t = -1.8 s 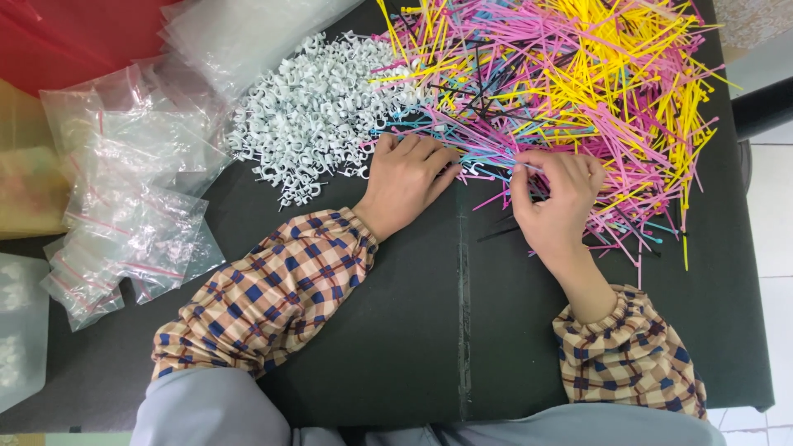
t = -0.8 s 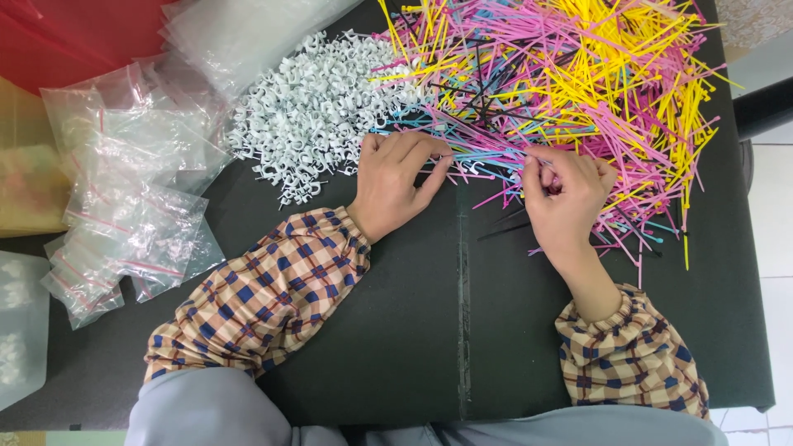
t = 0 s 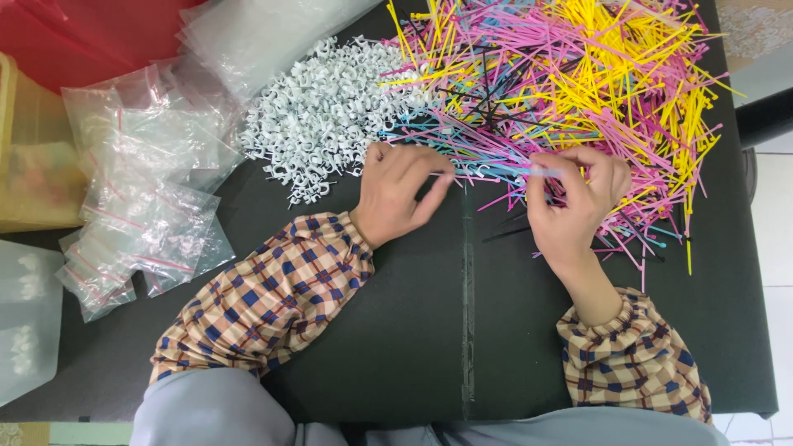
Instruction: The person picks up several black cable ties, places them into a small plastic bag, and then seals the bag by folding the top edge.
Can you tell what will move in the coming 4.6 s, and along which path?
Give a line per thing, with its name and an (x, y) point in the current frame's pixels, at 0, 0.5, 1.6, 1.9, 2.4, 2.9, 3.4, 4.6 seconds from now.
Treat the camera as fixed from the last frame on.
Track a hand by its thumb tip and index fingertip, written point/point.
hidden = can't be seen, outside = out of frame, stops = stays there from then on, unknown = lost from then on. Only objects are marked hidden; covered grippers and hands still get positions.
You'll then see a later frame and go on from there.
bunch of blue cable ties: (498, 171) (435, 239) (396, 260) (396, 250) (390, 248) stops
left hand: (454, 173)/(454, 164) (411, 238)/(406, 230) (382, 255)/(378, 245) (379, 251)/(374, 243) (403, 197)/(403, 187) (420, 159)/(418, 155) (417, 164)/(416, 161) (403, 162)/(401, 157)
right hand: (538, 159)/(532, 156) (463, 220)/(446, 214) (430, 281)/(429, 246) (438, 244)/(436, 239) (460, 198)/(467, 170) (483, 186)/(483, 171) (505, 171)/(507, 165) (510, 171)/(509, 171)

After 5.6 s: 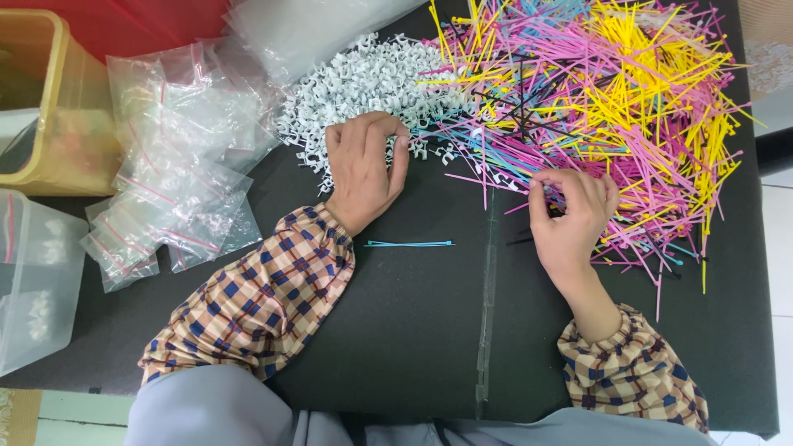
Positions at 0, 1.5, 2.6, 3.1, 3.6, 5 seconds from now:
left hand: (406, 132)/(406, 127) (407, 249)/(402, 233) (419, 208)/(418, 192) (424, 130)/(427, 126) (431, 143)/(427, 136) (419, 133)/(444, 122)
right hand: (538, 177)/(535, 178) (444, 254)/(440, 235) (475, 217)/(476, 206) (492, 197)/(501, 175) (508, 195)/(505, 177) (519, 197)/(507, 184)

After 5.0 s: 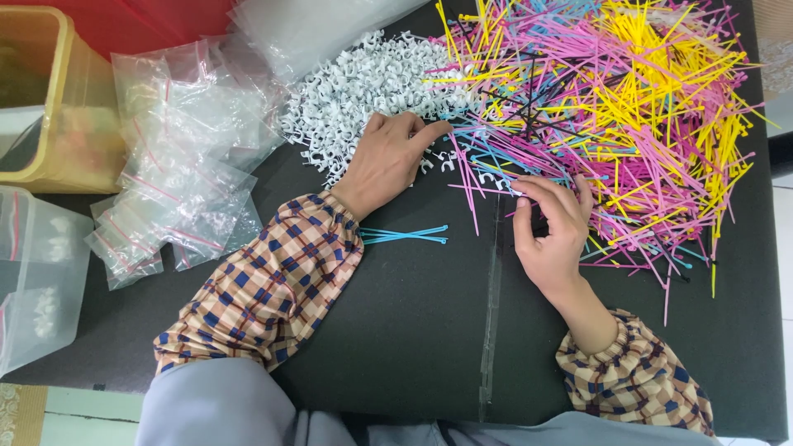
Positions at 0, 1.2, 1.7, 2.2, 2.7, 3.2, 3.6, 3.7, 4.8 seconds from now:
bunch of blue cable ties: (404, 235) (404, 235) (406, 246) stops
blue cable tie: (486, 172) (480, 192) hidden hidden hidden hidden hidden hidden hidden
left hand: (422, 133)/(448, 121) (433, 152)/(429, 145) (393, 230)/(383, 227) (394, 250)/(389, 241) (395, 247)/(389, 236) (398, 253)/(393, 240) (426, 207)/(423, 193) (431, 193)/(431, 179) (464, 159)/(462, 149)
right hand: (523, 198)/(511, 185) (504, 218)/(486, 209) (437, 278)/(415, 251) (438, 257)/(431, 237) (439, 263)/(425, 246) (441, 252)/(445, 222) (493, 204)/(502, 192) (497, 200)/(506, 188) (513, 196)/(505, 179)

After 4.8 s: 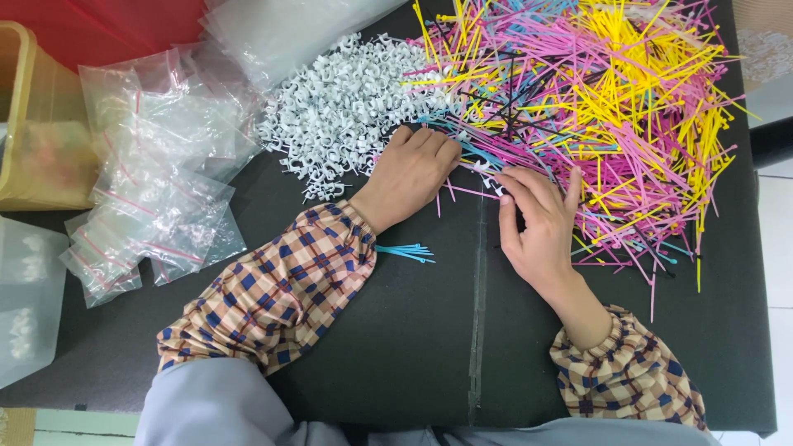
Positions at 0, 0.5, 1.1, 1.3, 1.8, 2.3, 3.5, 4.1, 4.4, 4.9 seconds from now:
blue cable tie: hidden hidden (551, 182) (583, 173) (538, 214) (499, 223) hidden hidden hidden hidden
left hand: (456, 158)/(453, 148) (453, 159)/(457, 152) (458, 156)/(463, 148) (455, 143)/(464, 131) (489, 216)/(494, 215) (457, 222)/(461, 220) (385, 254)/(382, 240) (391, 257)/(390, 243) (395, 258)/(394, 242) (412, 251)/(410, 232)
right hand: (505, 194)/(497, 177) (508, 192)/(499, 177) (558, 189)/(563, 153) (573, 190)/(597, 152) (523, 197)/(534, 187) (510, 221)/(540, 199) (427, 267)/(419, 245) (436, 258)/(426, 251) (432, 265)/(429, 238) (439, 253)/(438, 230)

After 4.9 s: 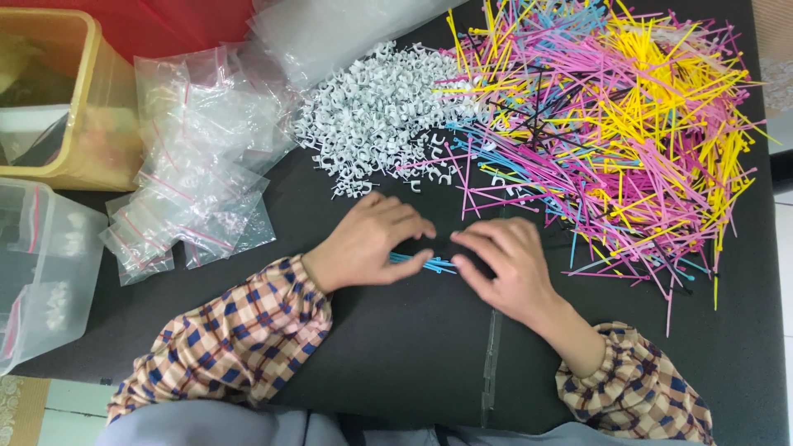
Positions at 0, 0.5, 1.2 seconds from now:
left hand: (430, 252)/(427, 235) (453, 146)/(461, 132) (457, 141)/(459, 139)
right hand: (454, 257)/(454, 234) (478, 207)/(495, 171) (479, 212)/(497, 171)

